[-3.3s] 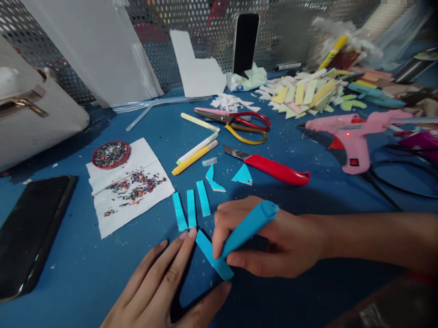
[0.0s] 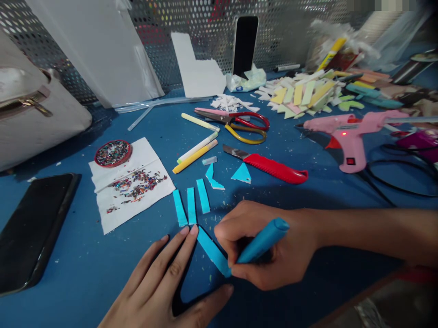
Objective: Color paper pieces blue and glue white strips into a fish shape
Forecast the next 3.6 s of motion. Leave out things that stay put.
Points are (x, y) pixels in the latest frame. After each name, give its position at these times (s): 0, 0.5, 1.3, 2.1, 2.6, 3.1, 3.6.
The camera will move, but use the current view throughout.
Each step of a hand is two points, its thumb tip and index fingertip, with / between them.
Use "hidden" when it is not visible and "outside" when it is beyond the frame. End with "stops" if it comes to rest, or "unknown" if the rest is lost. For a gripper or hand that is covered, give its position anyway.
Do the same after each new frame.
blue marker pen: (260, 243) (259, 242) (259, 244) (258, 242) (250, 231) (252, 230) (249, 225)
left hand: (198, 290)/(220, 261) (207, 296)/(227, 265) (202, 293)/(231, 272) (201, 297)/(227, 271) (200, 297)/(229, 277) (206, 301)/(226, 270) (202, 296)/(234, 280)
right hand: (238, 275)/(247, 265) (238, 276)/(246, 265) (233, 275)/(238, 265) (233, 270)/(236, 262) (226, 263)/(230, 254) (224, 258)/(230, 250) (224, 256)/(230, 248)

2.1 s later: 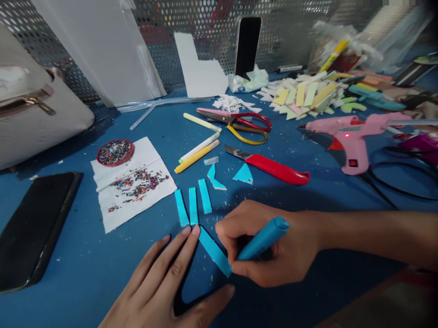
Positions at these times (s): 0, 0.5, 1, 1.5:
blue marker pen: (260, 242) (253, 231) (254, 231) (251, 226)
left hand: (203, 297)/(229, 271) (202, 297)/(230, 277) (208, 301)/(228, 271) (203, 296)/(236, 280)
right hand: (235, 271)/(238, 262) (228, 263)/(232, 254) (226, 259)/(232, 250) (226, 257)/(232, 249)

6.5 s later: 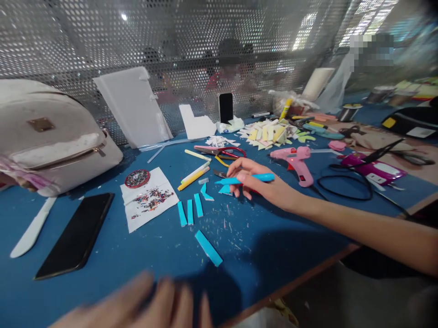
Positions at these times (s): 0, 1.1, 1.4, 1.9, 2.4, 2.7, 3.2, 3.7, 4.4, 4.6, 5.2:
blue marker pen: (245, 179) (231, 175) (228, 185) (221, 192) (214, 195) (214, 194) (212, 195) (211, 196) (211, 197) (212, 199) (210, 194)
clear marker cap: (203, 180) (201, 181) (195, 192) (193, 199) (194, 197) (194, 196) (189, 198) (191, 198) (193, 199) (194, 200) (191, 195)
right hand: (235, 174)/(230, 176) (223, 175)/(217, 176) (219, 188)/(217, 187) (209, 188)/(213, 198) (211, 188)/(208, 195) (212, 189)/(208, 193) (212, 191)/(209, 196) (209, 191)/(204, 196) (209, 194)/(202, 197) (208, 195)/(203, 198) (206, 191)/(201, 193)

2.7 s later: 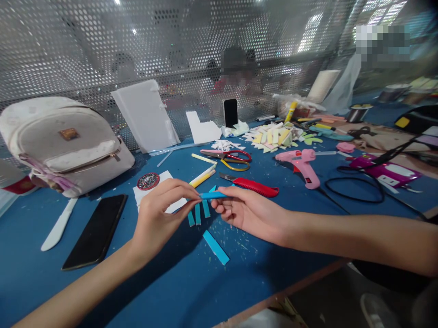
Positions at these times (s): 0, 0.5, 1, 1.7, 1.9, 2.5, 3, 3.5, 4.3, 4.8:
clear marker cap: (202, 196) (197, 198) (199, 197) (201, 199) (202, 200) (199, 195) (197, 196) (199, 195) (193, 202) (198, 199)
left hand: (198, 198)/(202, 200) (191, 201)/(195, 201) (194, 201)/(199, 200) (197, 209)/(199, 203) (197, 210)/(200, 205) (195, 205)/(198, 200) (191, 201)/(194, 197) (195, 201)/(194, 200) (187, 208)/(190, 205) (192, 203)/(191, 202)

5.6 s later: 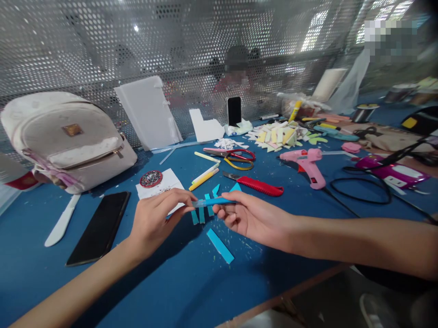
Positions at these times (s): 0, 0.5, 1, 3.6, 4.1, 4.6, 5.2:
blue marker pen: (221, 201) (221, 201) (221, 201) (195, 166) (195, 171) (198, 169) (198, 169)
left hand: (192, 206)/(190, 208) (197, 208)/(201, 205) (196, 208)/(199, 205) unknown
right hand: (221, 197)/(220, 200) (220, 197)/(218, 200) (220, 199)/(219, 201) (199, 165)/(199, 163) (206, 170)/(200, 172) (220, 212)/(203, 191) (242, 198)/(228, 188)

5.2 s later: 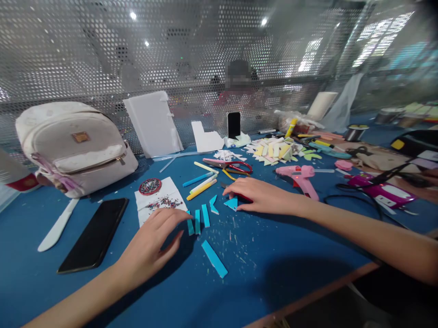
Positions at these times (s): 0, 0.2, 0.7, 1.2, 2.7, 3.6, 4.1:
blue and white paper triangle: (232, 203) (220, 210) (188, 229) (174, 241) (177, 246) (174, 244) (173, 248)
left hand: (180, 232)/(193, 221) (185, 229)/(198, 218) (187, 232)/(198, 218) (171, 246)/(179, 230) (181, 252)/(182, 224) (178, 250)/(179, 229) (179, 249)/(178, 231)
right hand: (237, 210)/(225, 199) (226, 216)/(213, 201) (192, 219)/(192, 222) (194, 229)/(187, 209) (201, 238)/(165, 221) (193, 244)/(187, 227) (191, 247)/(184, 241)

